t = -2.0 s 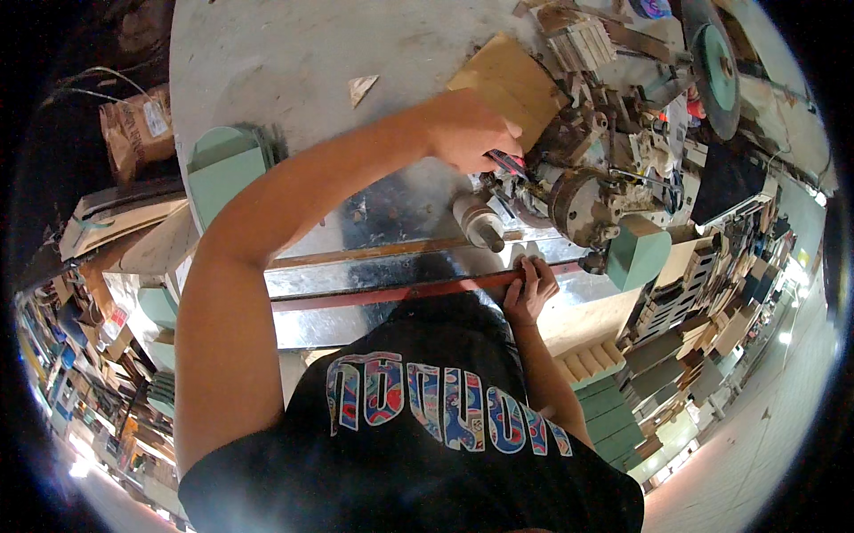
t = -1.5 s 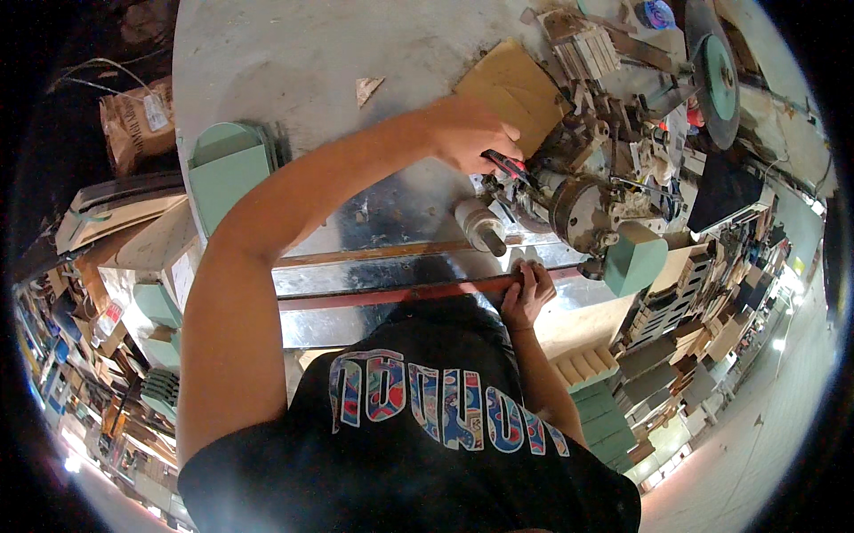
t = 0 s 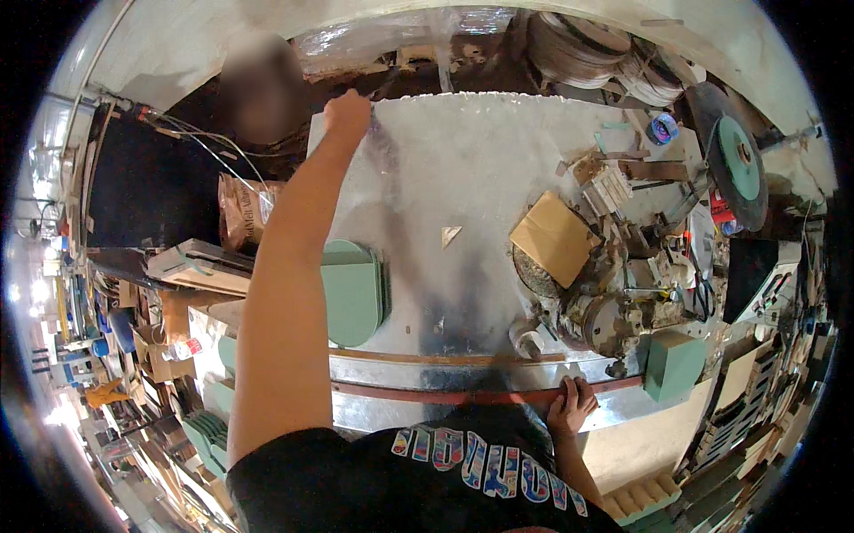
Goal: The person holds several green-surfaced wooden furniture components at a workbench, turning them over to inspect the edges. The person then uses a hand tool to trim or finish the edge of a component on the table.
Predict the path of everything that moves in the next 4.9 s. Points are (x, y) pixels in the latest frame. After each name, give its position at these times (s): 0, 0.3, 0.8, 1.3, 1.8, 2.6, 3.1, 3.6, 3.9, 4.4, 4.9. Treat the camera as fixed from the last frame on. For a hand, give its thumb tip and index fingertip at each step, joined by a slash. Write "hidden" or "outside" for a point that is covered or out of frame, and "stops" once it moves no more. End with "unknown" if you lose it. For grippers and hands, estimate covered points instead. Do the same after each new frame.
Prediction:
red and black utility knife: (362, 103) (368, 111) (351, 116) (400, 119) (541, 281) hidden hidden (567, 300) (549, 278) (465, 128) (347, 74)
left hand: (358, 116)/(354, 111) (353, 125)/(355, 119) (358, 127)/(359, 121) (413, 130)/(410, 117) (527, 285)/(534, 271) (547, 300)/(544, 300) (556, 303)/(553, 300) (554, 298)/(559, 294) (528, 267)/(550, 270) (461, 141)/(463, 118) (339, 94)/(337, 90)

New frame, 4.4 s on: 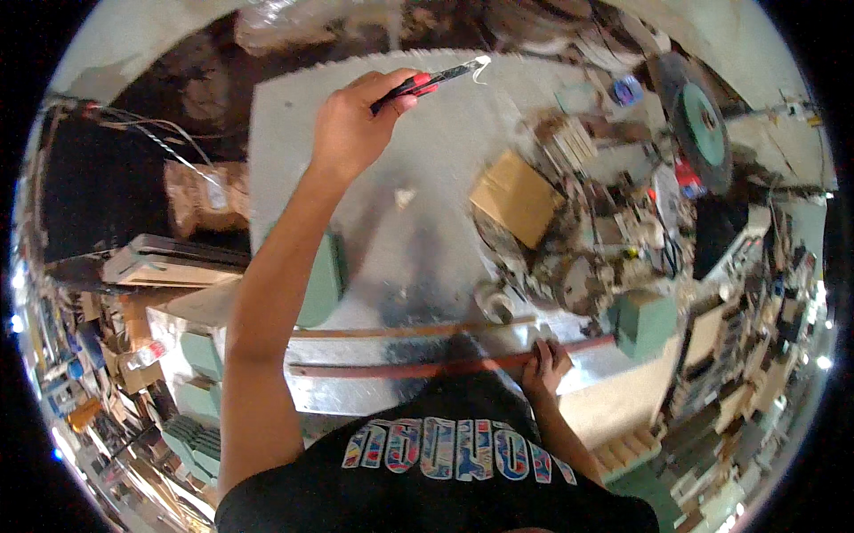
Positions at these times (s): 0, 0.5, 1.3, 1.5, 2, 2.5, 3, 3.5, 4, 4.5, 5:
red and black utility knife: (418, 85) (291, 42) (287, 82) (281, 84) (256, 115) (303, 102) (483, 232) (480, 241) (416, 245) (432, 334) (506, 360)
left hand: (414, 99)/(415, 75) (282, 63)/(280, 59) (274, 90)/(272, 88) (270, 97)/(267, 95) (257, 130)/(255, 117) (304, 120)/(304, 108) (460, 240)/(469, 226) (467, 253)/(479, 228) (423, 273)/(411, 262) (437, 351)/(430, 341) (508, 378)/(499, 371)
right hand: (534, 360)/(539, 341) (532, 359)/(539, 341) (531, 358)/(536, 341) (531, 360)/(538, 342) (530, 358)/(537, 340) (530, 361)/(535, 343) (532, 359)/(538, 340) (532, 360)/(539, 341) (531, 356)/(538, 337) (530, 347)/(538, 329) (511, 387)/(507, 363)

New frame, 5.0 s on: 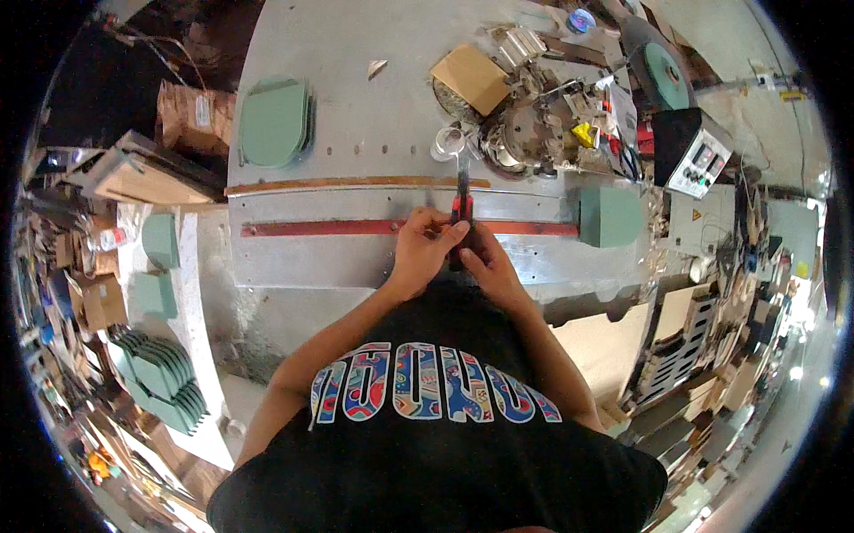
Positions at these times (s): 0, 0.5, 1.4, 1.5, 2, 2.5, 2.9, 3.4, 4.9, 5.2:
red and black utility knife: (462, 213) (548, 122) (491, 105) (492, 103) (493, 105) (487, 113) (484, 111) (485, 115) (491, 124) (491, 124)
left hand: (463, 228)/(455, 227) (376, 161)/(364, 144) (375, 168)/(361, 142) stops
right hand: (468, 248)/(464, 226) (571, 133)/(554, 109) (497, 90)/(496, 95) (496, 89)/(496, 94) (497, 94)/(494, 102) (487, 105)/(491, 101) stops

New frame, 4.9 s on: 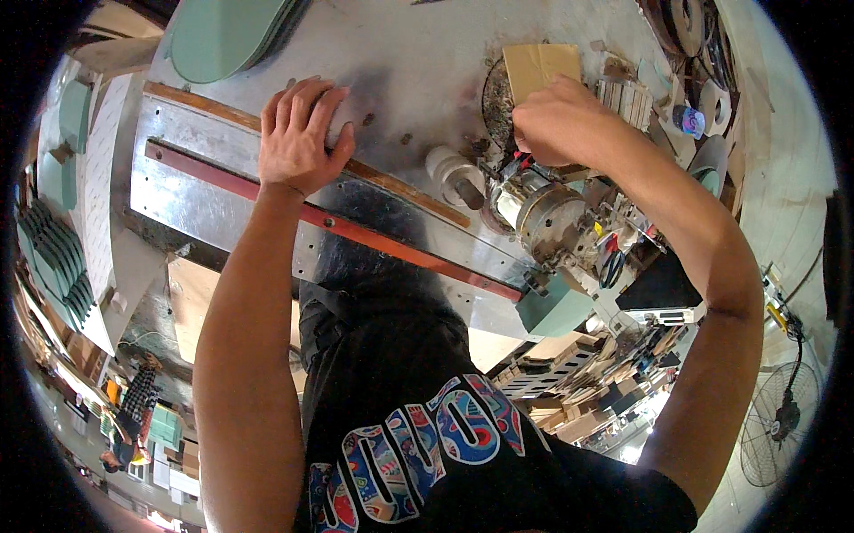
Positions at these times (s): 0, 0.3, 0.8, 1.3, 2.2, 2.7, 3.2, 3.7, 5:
red and black utility knife: (522, 159) (522, 157) (519, 162) (586, 120) (667, 62) (685, 88) (673, 96) (719, 117) (466, 244)
right hand: (540, 135)/(541, 137) (535, 132)/(539, 133) (529, 143)/(536, 141) (607, 106)/(595, 103) (671, 76)/(660, 63) (677, 69)/(672, 70) (667, 75)/(665, 79) (718, 96)/(711, 93) (454, 245)/(453, 237)

